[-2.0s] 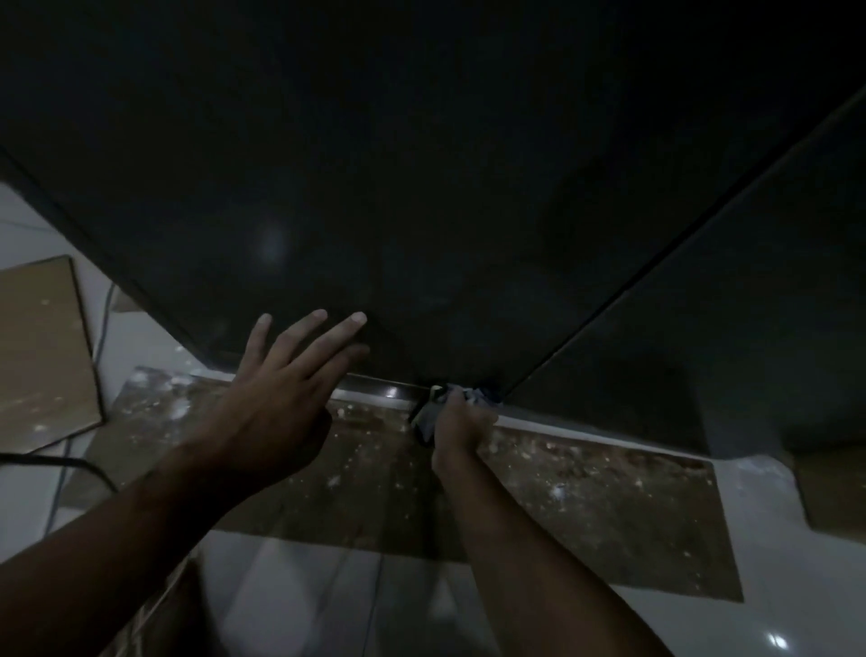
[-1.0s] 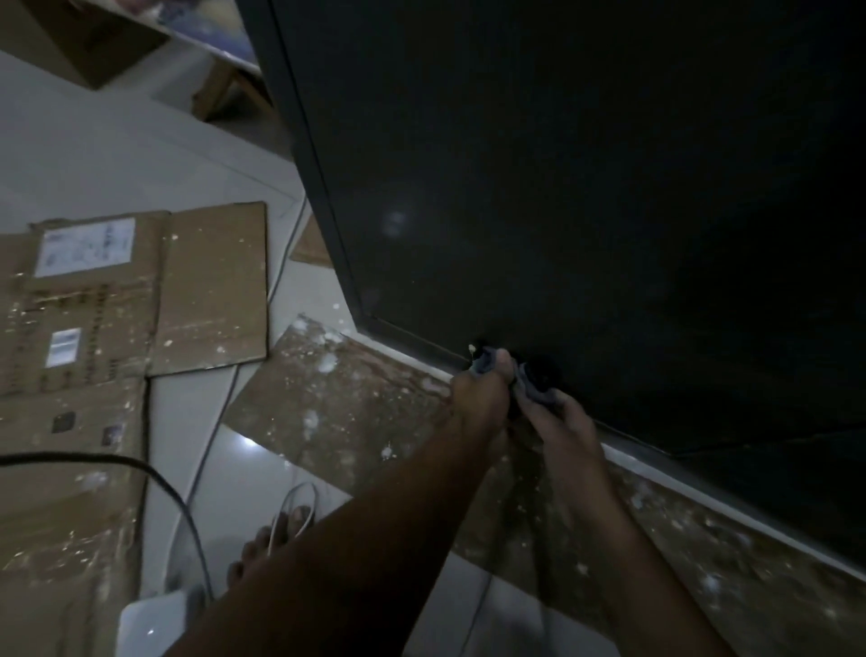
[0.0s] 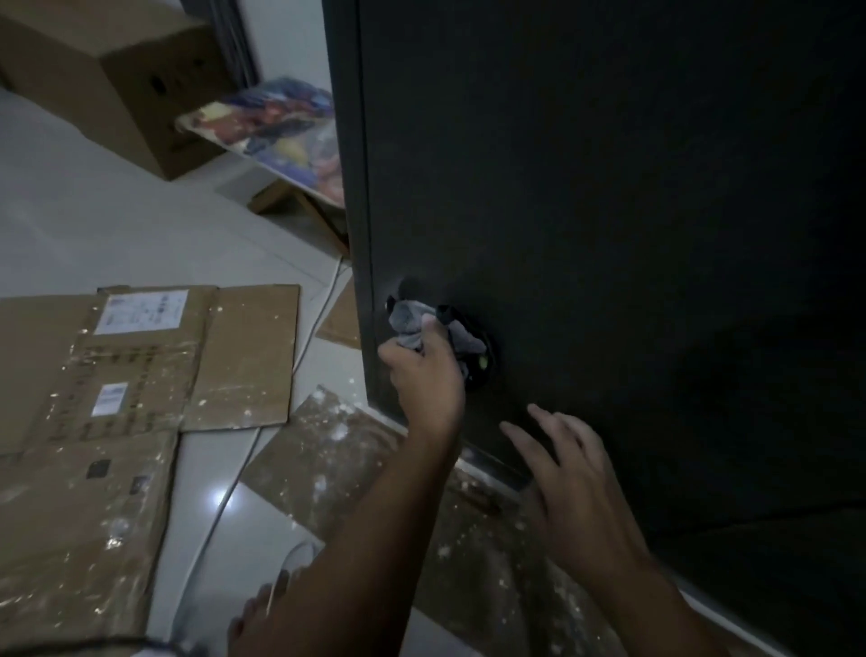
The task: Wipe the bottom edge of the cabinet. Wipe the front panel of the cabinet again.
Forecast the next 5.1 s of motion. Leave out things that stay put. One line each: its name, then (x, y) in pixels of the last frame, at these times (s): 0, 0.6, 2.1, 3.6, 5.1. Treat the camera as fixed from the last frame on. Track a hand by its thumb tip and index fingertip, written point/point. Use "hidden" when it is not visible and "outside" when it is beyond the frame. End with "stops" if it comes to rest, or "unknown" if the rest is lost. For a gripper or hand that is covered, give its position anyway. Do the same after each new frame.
grey and green rag: (440, 336) (534, 335) (462, 234) hidden hidden
left hand: (422, 317)/(414, 333) (550, 343)/(561, 373) (348, 179)/(336, 94) unknown
right hand: (517, 478)/(499, 411) (569, 423)/(560, 321) (535, 301)/(462, 181) unknown

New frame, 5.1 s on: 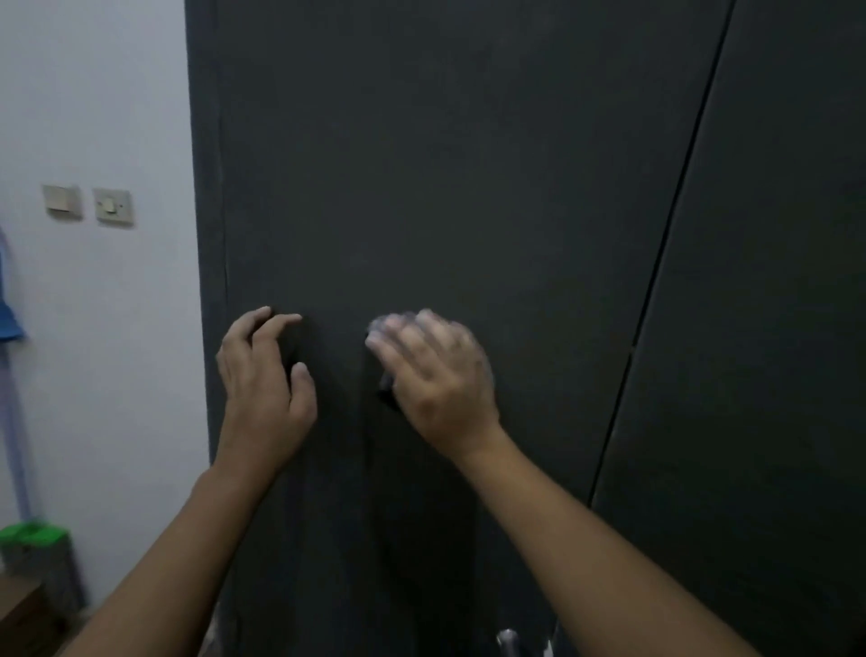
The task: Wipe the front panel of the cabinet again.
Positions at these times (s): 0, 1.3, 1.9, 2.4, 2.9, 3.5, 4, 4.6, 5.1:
grey and green rag: (392, 355) (323, 159) (282, 351) (289, 144) outside (468, 11) (655, 88) outside (778, 225)
left hand: (299, 366)/(290, 319) (199, 243)/(221, 184) (145, 250)/(193, 241) (195, 174)/(173, 126) (235, 147)/(186, 95) (310, 82)/outside (504, 141)/(524, 46) (720, 136)/(753, 41) (700, 133)/(721, 61)
right hand: (402, 355)/(381, 328) (301, 69)/(282, 30) (249, 390)/(200, 371) (253, 60)/(213, 26) outside outside (697, 21)/outside outside (757, 188)/(747, 141)

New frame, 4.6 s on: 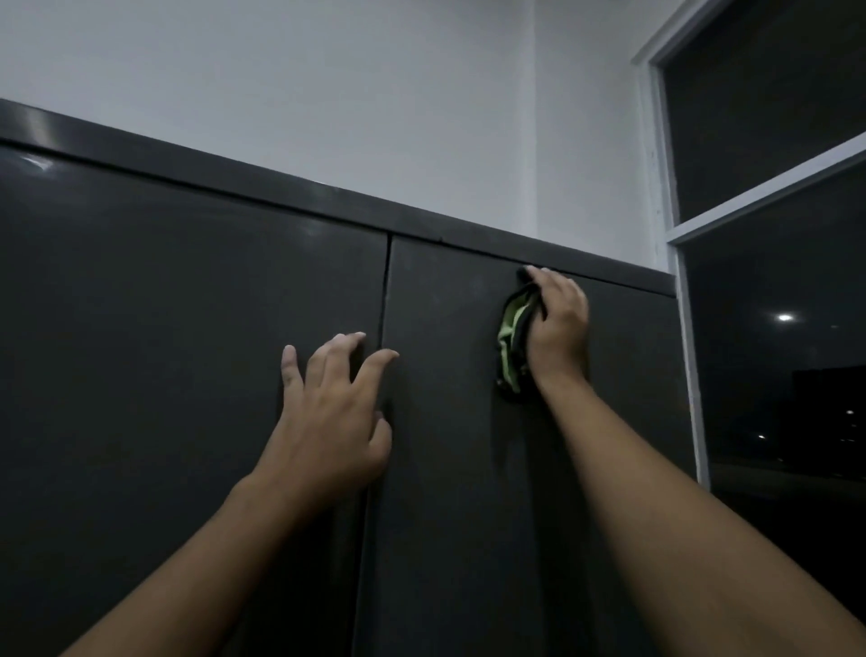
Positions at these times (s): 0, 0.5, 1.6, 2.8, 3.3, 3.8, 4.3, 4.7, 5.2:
grey and green rag: (518, 339) (464, 478) (293, 276) (590, 376) (668, 376) (661, 290) (685, 428) (678, 329) (673, 286)
left hand: (385, 408)/(391, 337) (372, 403)/(382, 345) (307, 323)/(301, 275) (592, 399)/(586, 357) (691, 395)/(689, 356) (675, 291)/(669, 265) (694, 450)/(714, 426) (685, 336)/(697, 312) (677, 294)/(676, 267)
right hand: (548, 304)/(532, 272) (441, 443)/(421, 405) (307, 283)/(293, 225) (652, 377)/(673, 337) (699, 412)/(687, 385) (694, 408)/(683, 390) (722, 388)/(705, 375) (698, 385)/(680, 368) (676, 394)/(679, 368)

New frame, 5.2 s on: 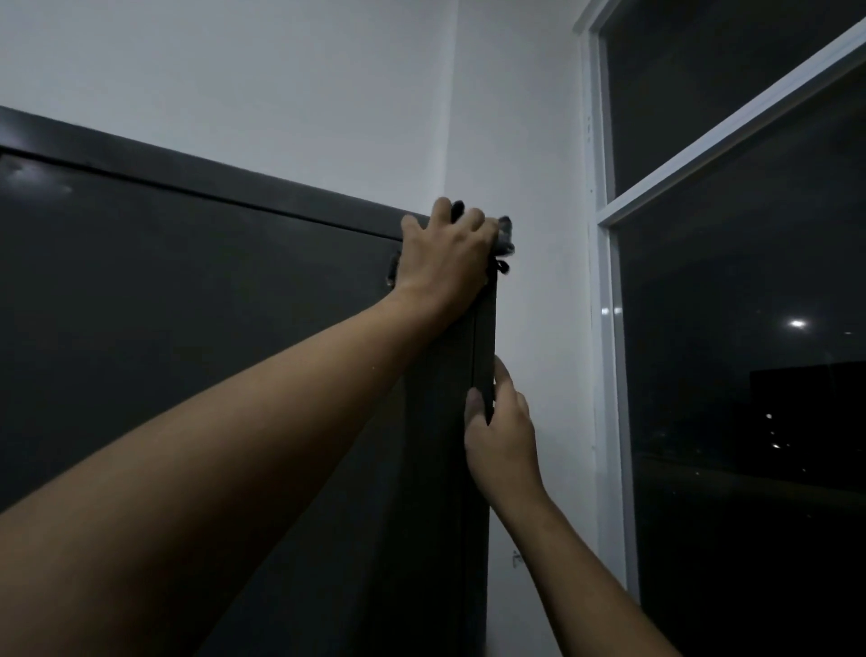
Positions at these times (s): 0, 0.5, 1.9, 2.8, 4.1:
grey and green rag: (480, 244) (336, 225) (274, 353) (372, 592) outside
left hand: (483, 253)/(486, 220) (334, 220)/(331, 180) (275, 371)/(277, 317) (381, 595)/(394, 545) outside
right hand: (473, 386)/(493, 353) (405, 381)/(444, 322) (367, 393)/(370, 335) outside/(387, 600) outside

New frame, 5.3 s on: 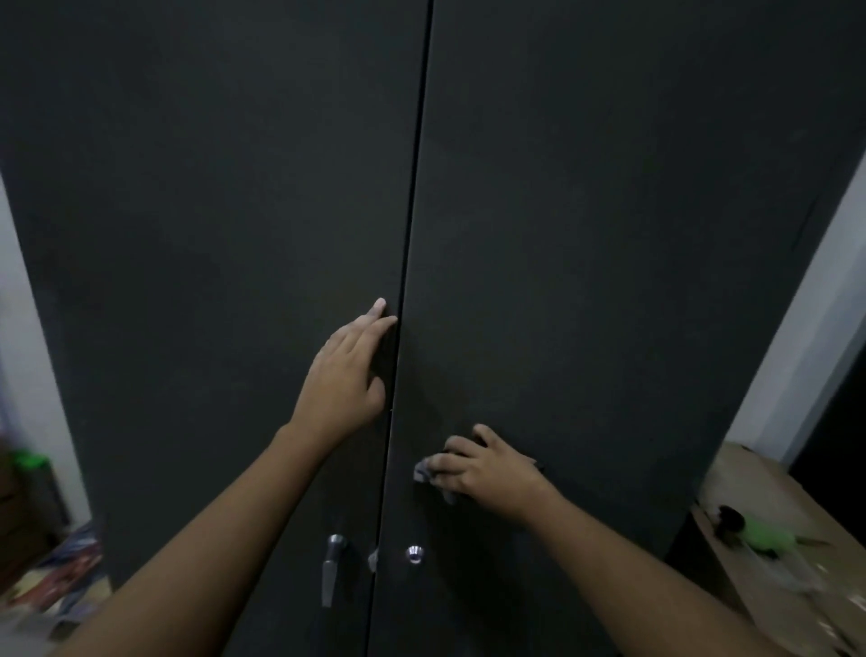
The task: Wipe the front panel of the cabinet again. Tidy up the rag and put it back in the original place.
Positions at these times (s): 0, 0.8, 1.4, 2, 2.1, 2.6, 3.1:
grey and green rag: (440, 475) (409, 493) (502, 518) (556, 555) (562, 550) (564, 537) (586, 566)
left hand: (368, 378)/(391, 316) (338, 442)/(353, 387) (493, 481)/(496, 485) (522, 479)/(539, 500) (532, 486)/(542, 503) (549, 532)/(531, 475) (543, 483)/(523, 531)
right hand: (475, 485)/(434, 474) (431, 500)/(392, 491) (515, 488)/(506, 468) (581, 554)/(580, 503) (581, 605)/(573, 509) (614, 520)/(598, 519) (606, 488)/(604, 544)

